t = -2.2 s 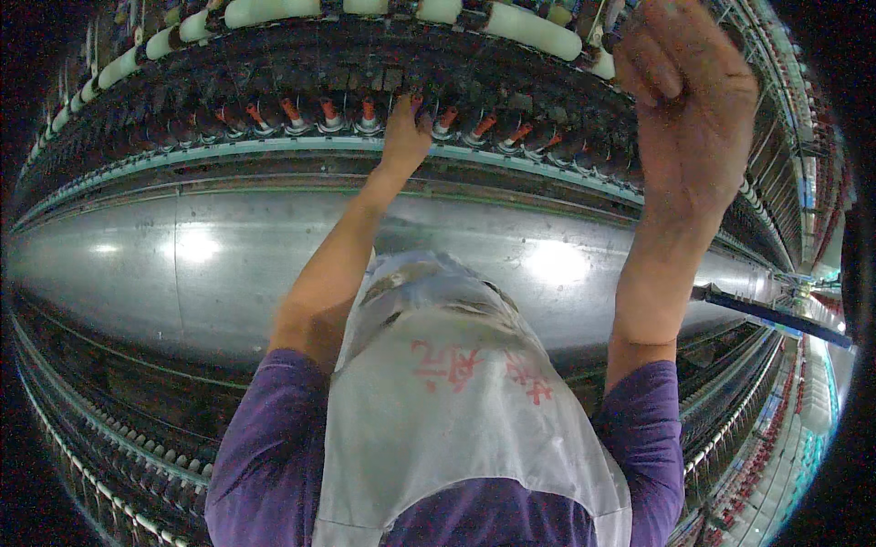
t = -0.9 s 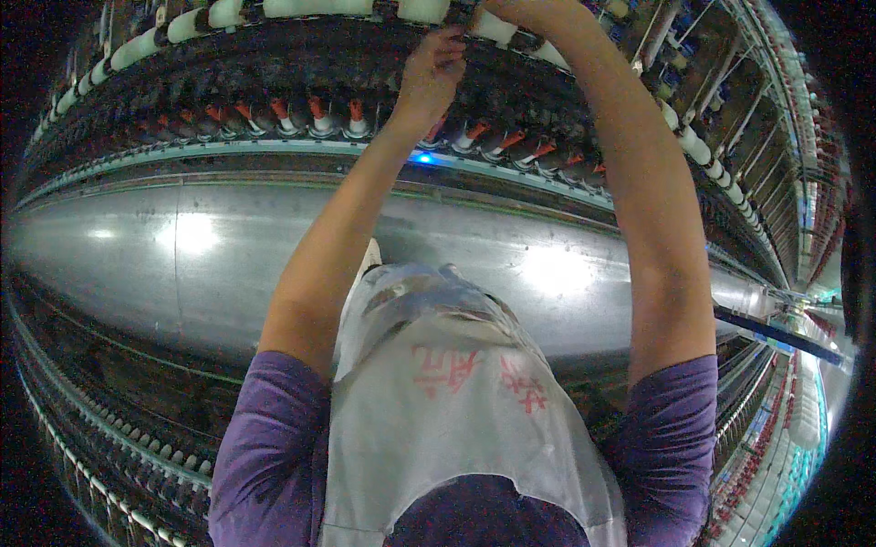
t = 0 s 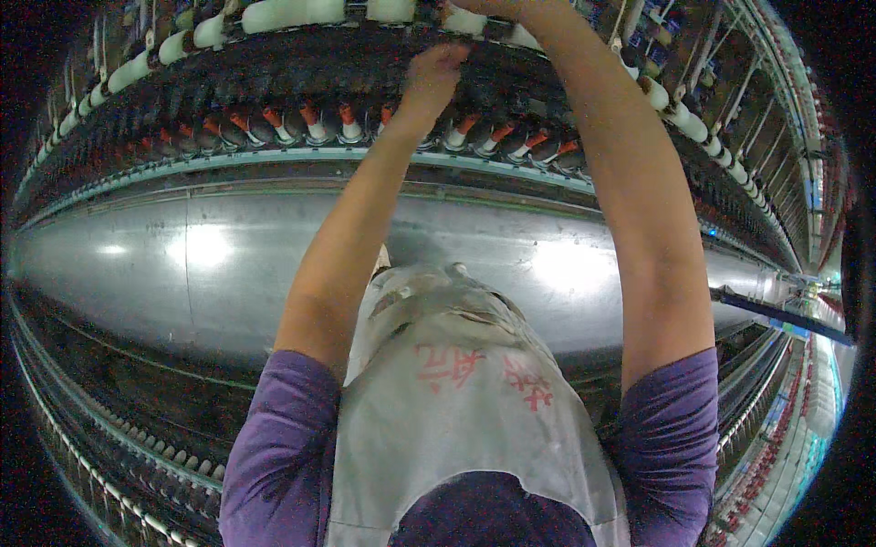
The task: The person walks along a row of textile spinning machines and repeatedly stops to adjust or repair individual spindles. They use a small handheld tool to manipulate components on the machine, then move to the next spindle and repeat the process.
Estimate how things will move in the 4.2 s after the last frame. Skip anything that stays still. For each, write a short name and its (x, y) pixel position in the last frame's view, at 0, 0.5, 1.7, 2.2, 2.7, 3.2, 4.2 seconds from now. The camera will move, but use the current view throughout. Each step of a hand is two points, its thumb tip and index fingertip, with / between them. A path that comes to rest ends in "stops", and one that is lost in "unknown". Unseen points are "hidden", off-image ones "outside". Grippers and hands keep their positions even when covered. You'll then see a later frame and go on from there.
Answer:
orange bobbin with white yarn: hidden hidden (495, 223) (478, 242) (478, 226) (431, 185) (488, 242)
left hand: (457, 79)/(463, 54) (479, 208)/(473, 183) (505, 115)/(516, 137) (483, 167)/(481, 166) (477, 144)/(483, 147) (376, 119)/(390, 120) (511, 173)/(496, 175)
right hand: outside (518, 299)/(519, 292) (522, 207)/(519, 198) (506, 209)/(505, 219) (502, 213)/(499, 200) (499, 233)/(490, 240) (485, 223)/(498, 217)

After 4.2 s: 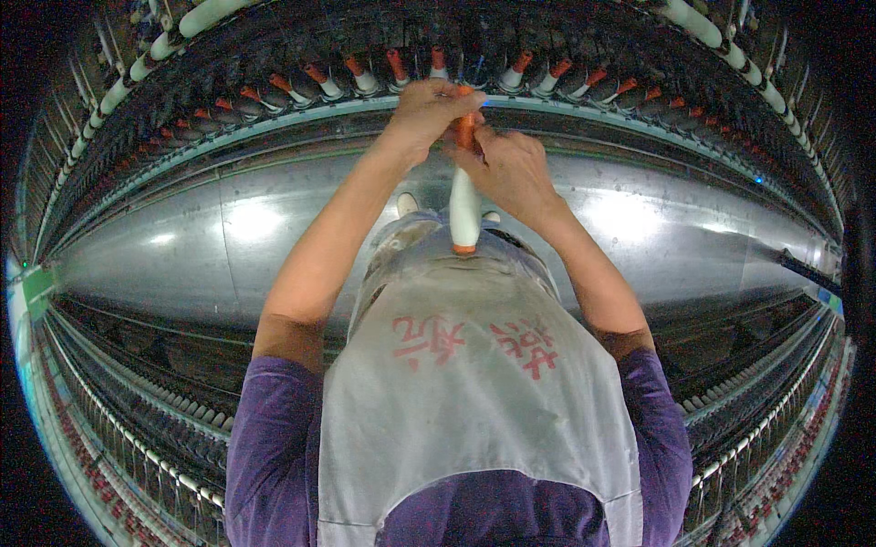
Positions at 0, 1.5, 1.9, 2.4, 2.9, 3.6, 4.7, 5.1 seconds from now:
orange bobbin with white yarn: (465, 178) (291, 174) (233, 241) (259, 200) (327, 117) (484, 64) (441, 55) (441, 55)
white three-section clearer roller: hidden hidden outside outside outside outside (498, 129) (421, 98)
left hand: (480, 98)/(468, 104) (321, 163)/(312, 156) (232, 208)/(235, 216) (248, 167)/(256, 177) (316, 109)/(317, 107) (492, 60)/(482, 50) (485, 136)/(533, 82) (420, 117)/(459, 95)
right hand: (456, 156)/(476, 149) (576, 136)/(570, 124) (463, 114)/(465, 106) (493, 108)/(485, 95) (505, 113)/(488, 107) outside outside outside

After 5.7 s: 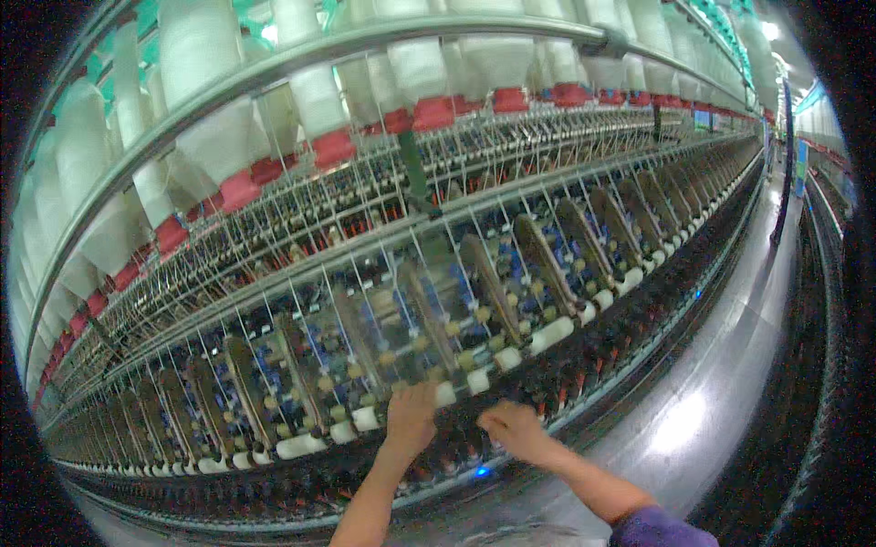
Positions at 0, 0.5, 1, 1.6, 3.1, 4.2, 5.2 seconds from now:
white three-section clearer roller: (411, 403) (435, 398) (389, 398) hidden hidden hidden hidden
left hand: (422, 414)/(430, 382) (455, 410)/(454, 388) (553, 536)/(556, 529) (676, 452)/(675, 448) (635, 176)/(630, 178) (635, 247)/(636, 249) (666, 226)/(661, 230)
right hand: (490, 429)/(488, 422) (615, 545)/(617, 542) outside (687, 489)/(687, 488) (760, 344)/(760, 348) (738, 381)/(740, 379) (740, 352)/(743, 354)

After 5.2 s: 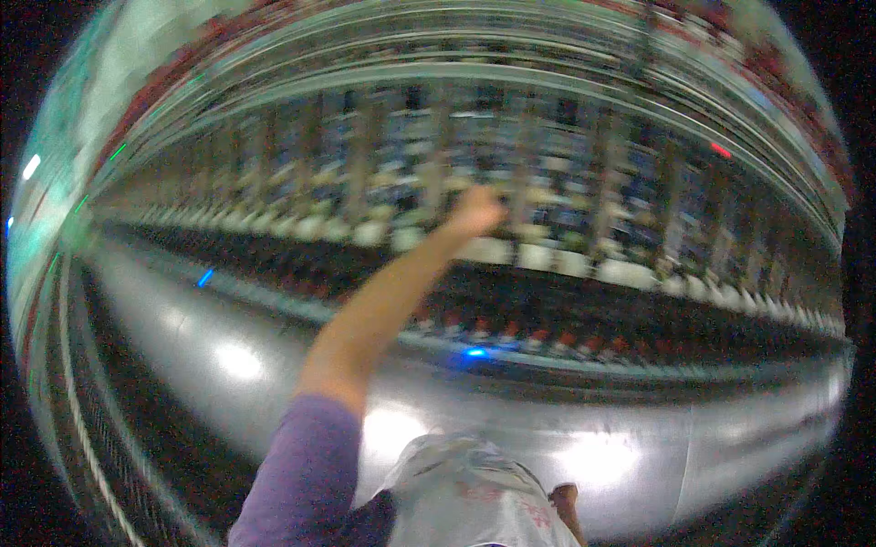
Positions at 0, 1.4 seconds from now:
left hand: (500, 216)/(491, 216) (487, 340)/(483, 315)

